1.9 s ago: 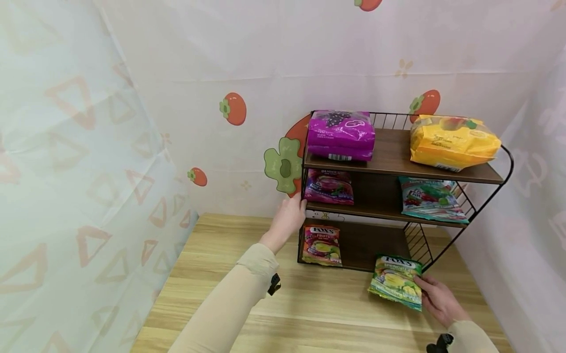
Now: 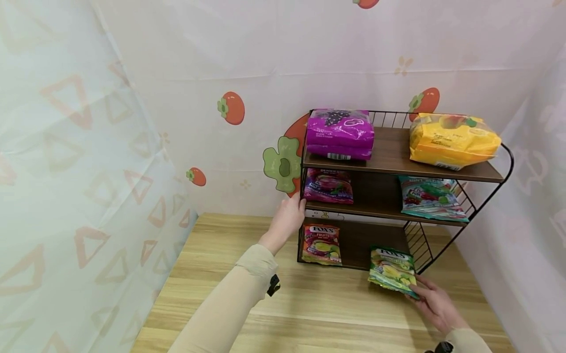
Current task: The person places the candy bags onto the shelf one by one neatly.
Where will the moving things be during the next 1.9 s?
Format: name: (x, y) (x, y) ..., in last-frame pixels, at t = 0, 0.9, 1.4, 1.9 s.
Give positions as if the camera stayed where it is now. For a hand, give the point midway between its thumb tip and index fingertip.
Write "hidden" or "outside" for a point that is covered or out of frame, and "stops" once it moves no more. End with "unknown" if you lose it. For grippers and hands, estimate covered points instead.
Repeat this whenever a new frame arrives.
green Fox's candy bag: (394, 272) (391, 258) (391, 253) (389, 251)

